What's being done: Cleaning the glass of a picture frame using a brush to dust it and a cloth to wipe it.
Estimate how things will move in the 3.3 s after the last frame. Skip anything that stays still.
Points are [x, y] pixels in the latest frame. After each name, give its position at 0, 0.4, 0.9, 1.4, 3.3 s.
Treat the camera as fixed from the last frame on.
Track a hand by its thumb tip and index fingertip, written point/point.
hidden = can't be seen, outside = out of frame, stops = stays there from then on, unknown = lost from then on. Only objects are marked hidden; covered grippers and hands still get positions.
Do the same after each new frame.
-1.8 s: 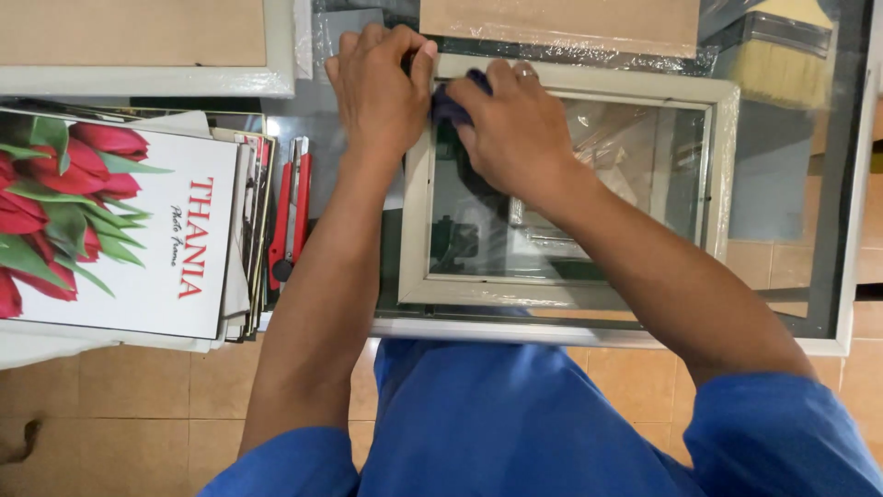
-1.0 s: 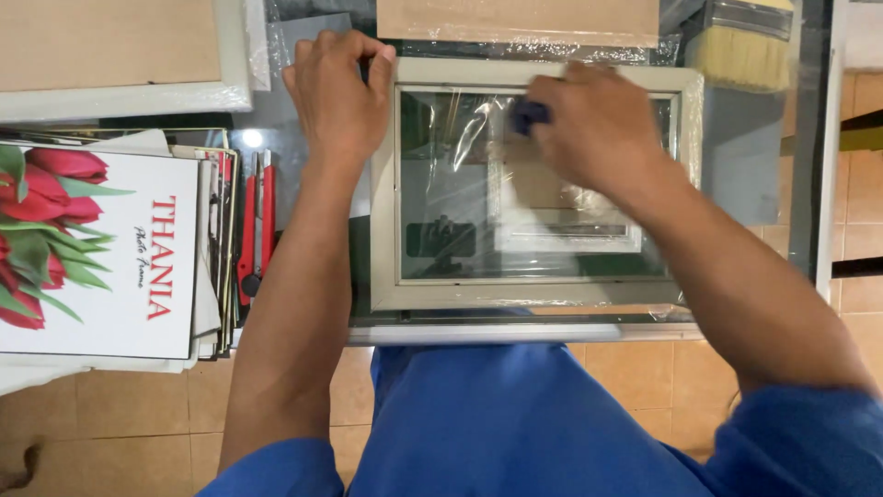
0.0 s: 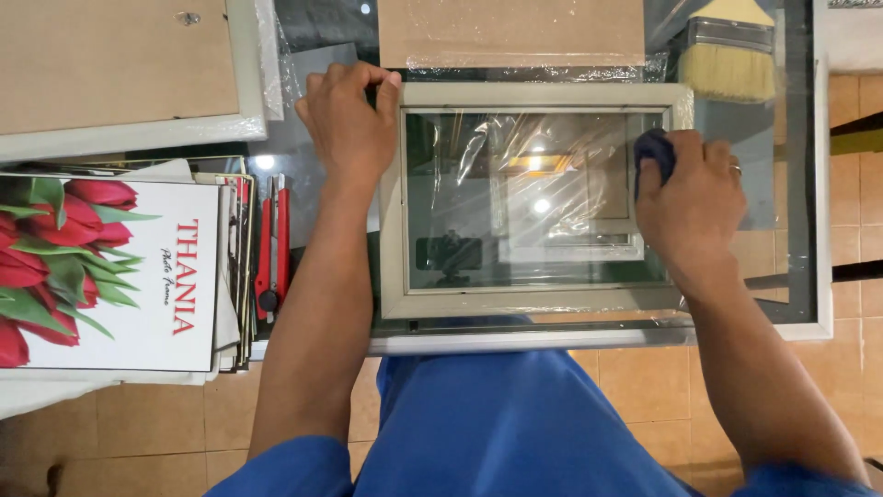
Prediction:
dark blue cloth: [653, 155] [419, 168] [479, 166] [666, 223] [556, 246]
right hand: [654, 167]/[670, 144] [433, 191]/[436, 157] [480, 188]/[500, 148] [682, 247]/[648, 226] [574, 253]/[553, 249]

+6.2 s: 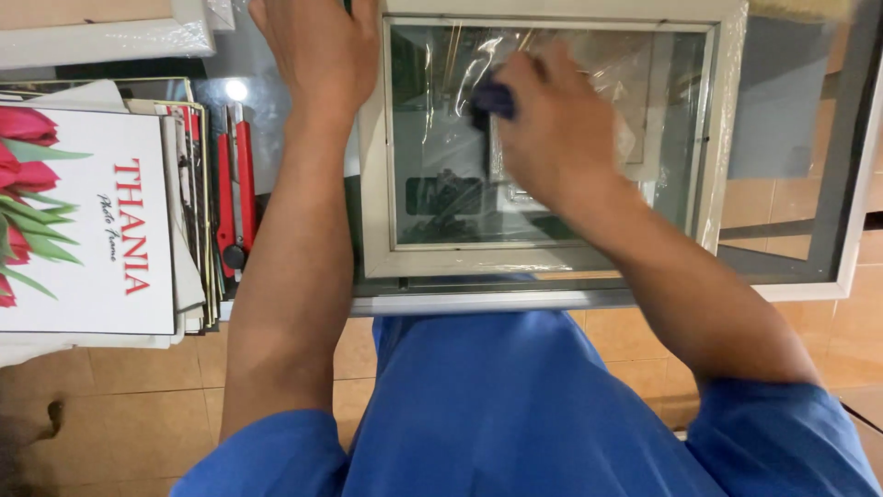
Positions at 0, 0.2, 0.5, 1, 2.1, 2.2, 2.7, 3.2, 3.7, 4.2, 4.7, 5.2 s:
dark blue cloth: [493, 102] [680, 87] [446, 82] [540, 188] [624, 143] [673, 99] [611, 122] [580, 129] [555, 166] [399, 71] [675, 65] [442, 85]
right hand: [517, 114]/[513, 82] [670, 98]/[680, 74] [464, 94]/[451, 59] [543, 204]/[530, 175] [630, 154]/[627, 124] [667, 111]/[671, 85] [609, 137]/[606, 107] [578, 145]/[568, 110] [564, 189]/[544, 154] [416, 105]/[412, 64] [672, 86]/[686, 51] [456, 105]/[457, 70]

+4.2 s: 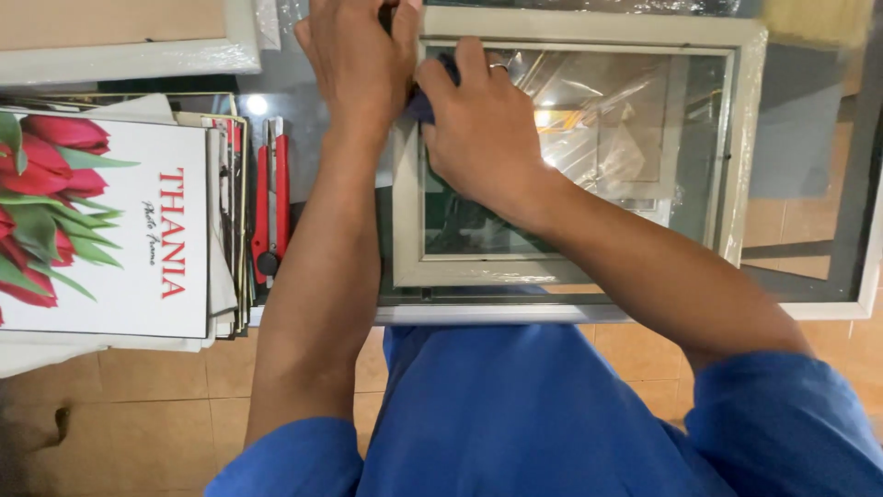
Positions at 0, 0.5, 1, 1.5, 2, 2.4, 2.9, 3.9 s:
dark blue cloth: [429, 91] [696, 89] [469, 105] [584, 127] [636, 143] [510, 137] [699, 148] [441, 250]
right hand: [443, 123]/[442, 85] [693, 109]/[707, 76] [482, 124]/[485, 91] [581, 145]/[586, 116] [628, 165]/[639, 136] [519, 155]/[525, 120] [687, 163]/[698, 139] [457, 257]/[446, 237]

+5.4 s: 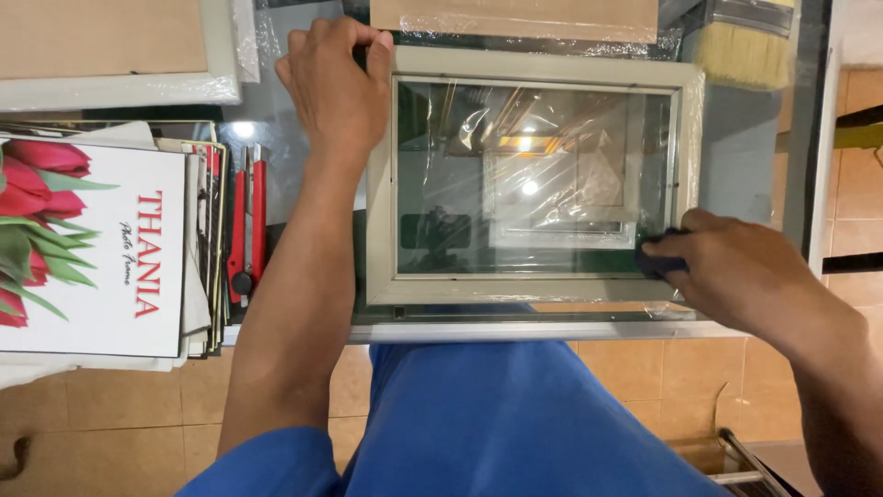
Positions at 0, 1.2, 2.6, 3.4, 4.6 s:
dark blue cloth: [661, 255] [530, 174] [548, 104] [633, 119] [586, 112]
left hand: [384, 43]/[376, 49] [544, 187]/[540, 144] [385, 42]/[383, 47] [383, 43]/[383, 47] [387, 36]/[382, 43]
right hand: [677, 267]/[660, 246] [543, 146]/[546, 119] [548, 117]/[558, 86] [631, 120]/[655, 100] [585, 125]/[608, 92]

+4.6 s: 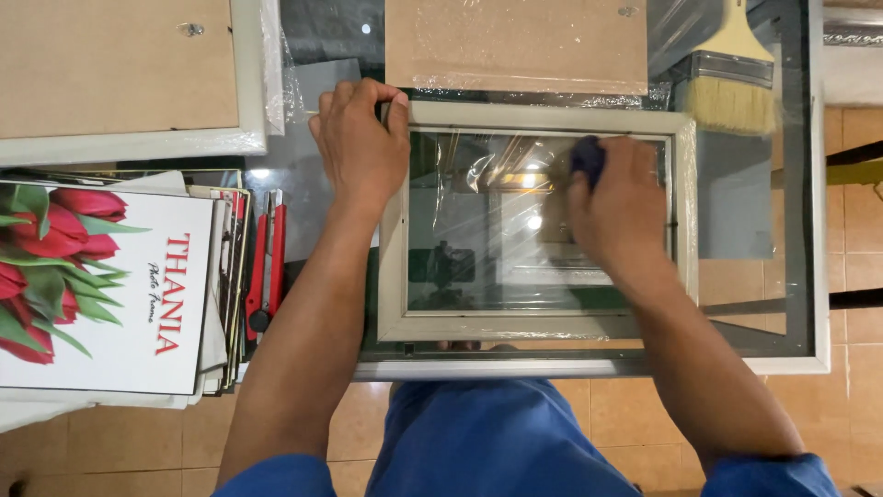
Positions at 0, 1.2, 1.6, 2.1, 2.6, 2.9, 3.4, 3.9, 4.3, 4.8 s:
dark blue cloth: [586, 159] [634, 160] [632, 162] [633, 161] [578, 156] [415, 170] [609, 161] [440, 226] [644, 245] [419, 245]
right hand: [586, 171]/[607, 141] [625, 171]/[650, 141] [624, 171]/[647, 141] [622, 169]/[645, 141] [569, 177]/[588, 146] [429, 191]/[435, 161] [602, 185]/[608, 157] [476, 241]/[441, 215] [655, 270]/[630, 246] [450, 259]/[419, 243]

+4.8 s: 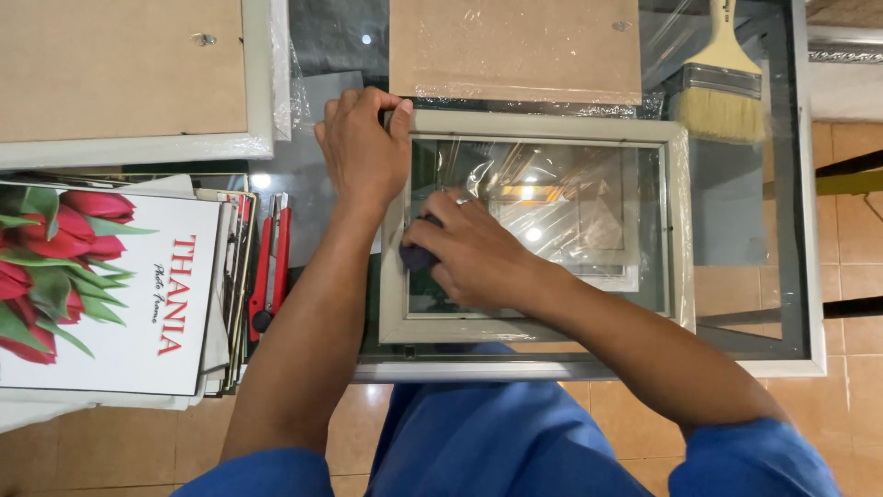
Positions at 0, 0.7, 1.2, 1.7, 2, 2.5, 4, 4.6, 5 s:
dark blue cloth: [419, 248] [461, 188] [616, 158] [626, 158] [627, 157] [443, 199] [564, 190] [643, 170] [422, 175]
right hand: [449, 263]/[419, 246] [472, 202]/[469, 167] [614, 175]/[624, 148] [627, 176]/[640, 148] [624, 175]/[639, 147] [457, 215]/[456, 172] [558, 213]/[567, 176] [639, 184]/[645, 156] [439, 193]/[428, 166]

